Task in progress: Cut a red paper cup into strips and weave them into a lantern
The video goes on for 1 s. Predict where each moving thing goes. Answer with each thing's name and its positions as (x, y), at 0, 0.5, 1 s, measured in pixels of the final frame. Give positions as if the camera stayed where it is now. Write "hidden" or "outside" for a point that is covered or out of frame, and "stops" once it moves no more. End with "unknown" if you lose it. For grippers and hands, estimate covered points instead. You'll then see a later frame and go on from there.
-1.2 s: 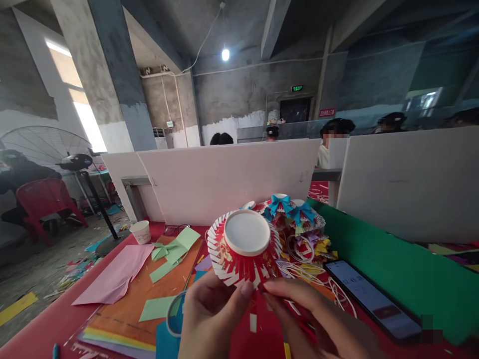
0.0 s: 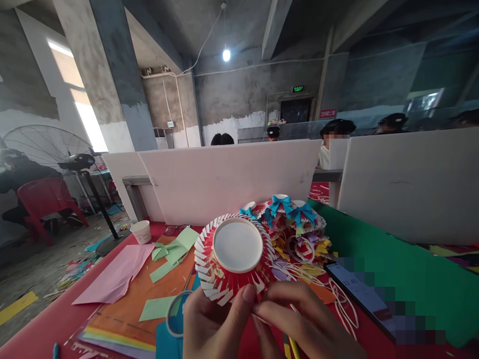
red and white woven paper cup: (236, 255) (243, 251) (250, 247)

